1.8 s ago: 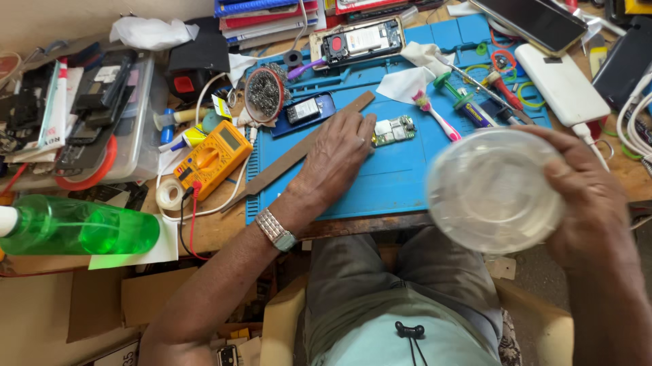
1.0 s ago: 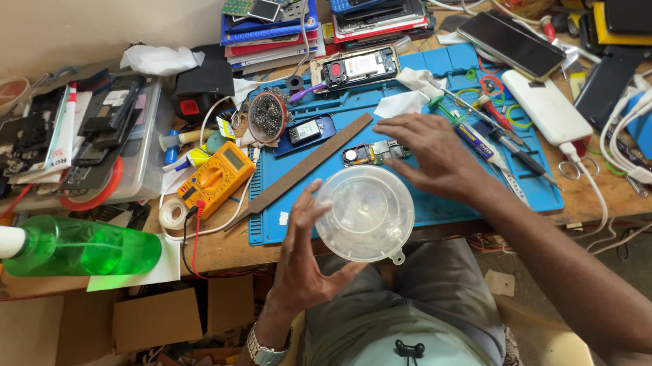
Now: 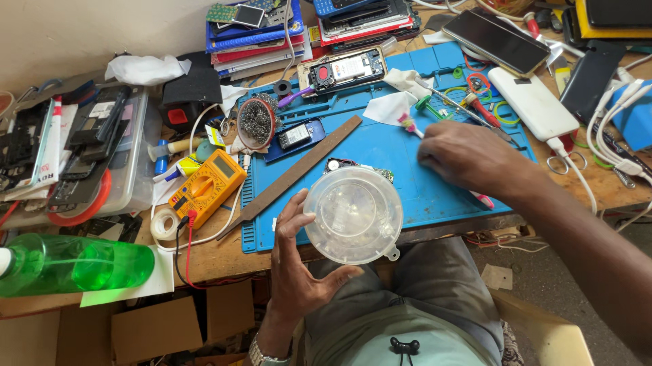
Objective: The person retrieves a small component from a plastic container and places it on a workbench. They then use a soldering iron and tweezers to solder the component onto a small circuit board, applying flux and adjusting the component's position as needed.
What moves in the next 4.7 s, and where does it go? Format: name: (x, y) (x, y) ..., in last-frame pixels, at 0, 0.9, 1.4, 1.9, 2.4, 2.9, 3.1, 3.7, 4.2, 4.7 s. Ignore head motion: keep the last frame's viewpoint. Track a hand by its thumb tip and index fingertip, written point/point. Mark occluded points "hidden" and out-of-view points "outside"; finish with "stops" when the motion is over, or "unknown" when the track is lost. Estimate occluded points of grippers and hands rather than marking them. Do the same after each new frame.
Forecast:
round clear plastic container: (354, 218) (361, 196) (351, 200) (354, 196) (357, 202) stops
round clear plastic lid: (352, 215) (363, 189) (326, 151) (274, 132) stops
clear component tape strip: hidden hidden hidden hidden (370, 123) (337, 98) (320, 90) (341, 111) (340, 115) (337, 107)
left hand: (362, 272)/(312, 213) (359, 251)/(315, 173) (363, 247)/(278, 164) (361, 245)/(283, 164) (322, 196)/(304, 164) (339, 125)/(341, 104) (326, 117)/(327, 102) (339, 130)/(354, 117) (343, 123)/(349, 129) (339, 127)/(347, 115)
right hand: (426, 164)/(421, 158) (410, 238)/(396, 219) (359, 141)/(340, 135) (379, 189)/(357, 180) (381, 141)/(371, 132) (393, 146)/(383, 134) (390, 183)/(378, 170) (407, 129)/(399, 115) (403, 136)/(396, 117) (399, 141)/(387, 136)

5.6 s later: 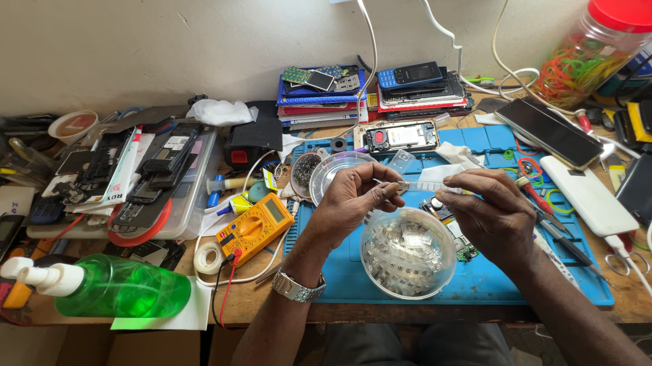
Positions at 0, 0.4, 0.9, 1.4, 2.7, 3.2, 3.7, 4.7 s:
clear component tape strip: (397, 167) (397, 167) (393, 162) (397, 157) (405, 179) (406, 177) (394, 205) hidden
clear component tape strip: (426, 186) (426, 187) (414, 180) (399, 181) (399, 202) (398, 204) (390, 218) hidden
left hand: (394, 186)/(399, 181) (394, 187)/(400, 183) (392, 183)/(397, 176) (391, 179)/(403, 171) (393, 184)/(408, 185) (393, 186)/(410, 192) (393, 187)/(408, 194) (404, 215)/(416, 188)
right hand: (445, 202)/(440, 196) (445, 201)/(441, 196) (441, 200)/(443, 192) (426, 210)/(418, 191) (418, 223)/(418, 209) (422, 137)/(430, 128) (452, 138)/(441, 126) (506, 220)/(508, 204)

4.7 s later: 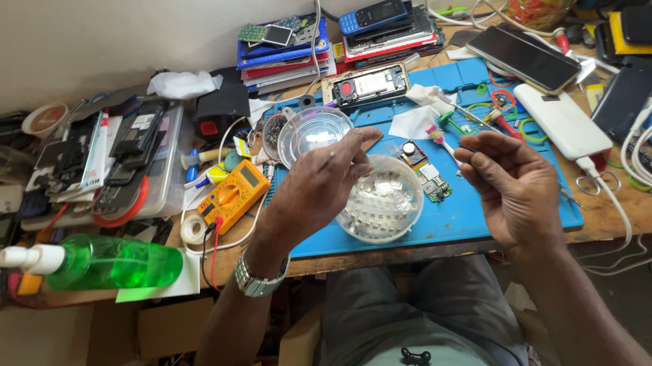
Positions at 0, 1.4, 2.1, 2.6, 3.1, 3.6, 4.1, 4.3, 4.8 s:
round clear plastic container: (380, 200) (376, 205) (289, 163) (200, 93) hidden hidden hidden hidden hidden
round clear plastic lid: (314, 137) (376, 199) (281, 157) (194, 83) hidden hidden hidden hidden hidden
left hand: (365, 168)/(375, 138) (384, 260)/(384, 205) (317, 190)/(287, 142) (220, 87)/(165, 62) (343, 222)/(323, 185) (351, 223)/(343, 205) stops
right hand: (479, 158)/(482, 141) (486, 216)/(488, 187) (487, 205)/(494, 189) (435, 195)/(436, 182) (408, 213)/(393, 198) (401, 228)/(391, 212) (400, 220)/(394, 207) (401, 218)/(396, 205) (405, 217)/(400, 204)

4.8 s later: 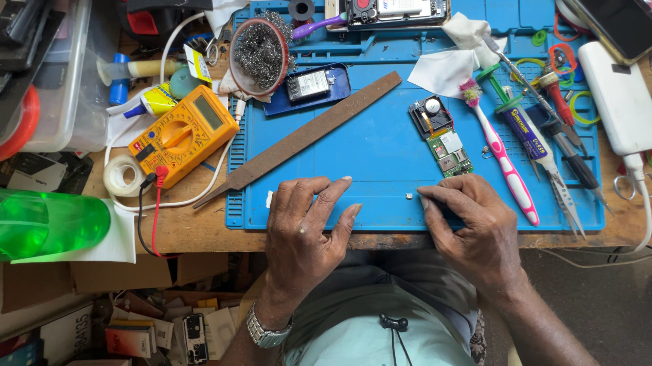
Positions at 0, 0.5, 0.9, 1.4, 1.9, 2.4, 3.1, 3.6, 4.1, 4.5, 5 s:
tiny metal component: (409, 196) (410, 198) (454, 207) (454, 207) (454, 207) (454, 207) (454, 207) (454, 207) (454, 207) hidden hidden
small phone circuit board: (441, 138) (441, 138) (441, 138) (444, 150) (444, 159) (396, 201) (396, 192) stops
flat rusty metal file: (306, 136) (306, 136) (306, 136) (306, 136) (306, 136) (306, 136) (306, 136) (306, 136) (326, 106) (376, 200) (373, 201)
left hand: (359, 210)/(346, 182) (362, 208)/(349, 180) (377, 214)/(379, 180) (444, 169)/(490, 151) (438, 165)/(483, 154) (385, 216)/(427, 219) (399, 259)/(402, 190) (401, 270)/(399, 189) (291, 152)/(288, 119) (348, 229)/(364, 197) (354, 241)/(370, 200)
right hand: (427, 204)/(424, 187) (415, 207)/(418, 190) (471, 206)/(471, 188) (507, 218)/(517, 199) (488, 218)/(493, 203) (475, 219)/(479, 203) (451, 207)/(454, 195) (466, 202)/(468, 183) (482, 196)/(490, 179) (542, 199)/(556, 198) (468, 210)/(459, 191)

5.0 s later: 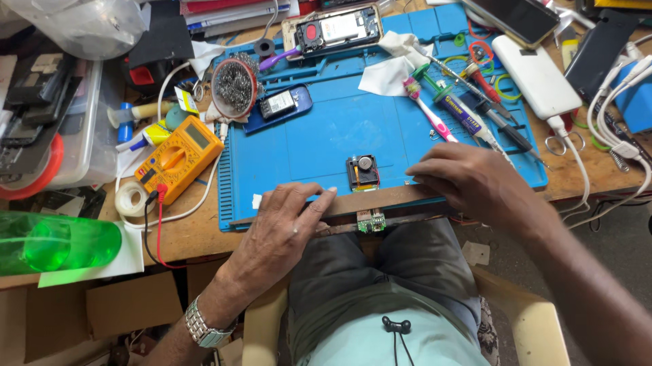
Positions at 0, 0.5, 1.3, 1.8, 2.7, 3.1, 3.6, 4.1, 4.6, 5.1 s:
tiny metal component: hidden hidden (387, 258) hidden hidden hidden hidden (394, 147) (402, 145) (410, 142)
left hand: (326, 228)/(332, 189) (326, 269)/(321, 255) (381, 262)/(389, 259) (369, 273)/(374, 266) (332, 187)/(344, 172) (373, 154)/(392, 138) (338, 156)/(360, 131) (328, 260)/(321, 245) (337, 266)/(333, 250) (347, 267)/(346, 252)
right hand: (421, 187)/(410, 172) (433, 173)/(421, 161) (395, 264)/(393, 253) (430, 167)/(431, 161) (446, 137)/(441, 121) (503, 161)/(505, 143) (427, 136)/(412, 123) (402, 150)/(401, 142) (403, 152)/(407, 143) (439, 159)/(433, 162)

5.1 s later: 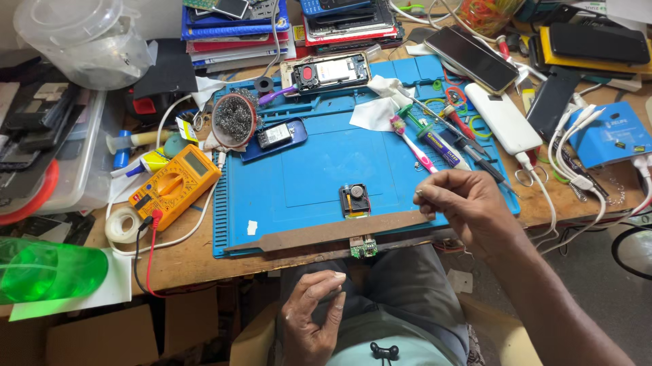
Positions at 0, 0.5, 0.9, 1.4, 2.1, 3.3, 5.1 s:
flux syringe with green plunger: (431, 138) (431, 138) (440, 130) (448, 212) (430, 231) (432, 233) (365, 135)
right hand: (427, 190)/(422, 193) (468, 147)/(464, 133) (448, 149)/(452, 119) (432, 228)/(455, 204) (418, 240)/(477, 222) (422, 240)/(477, 223) unknown

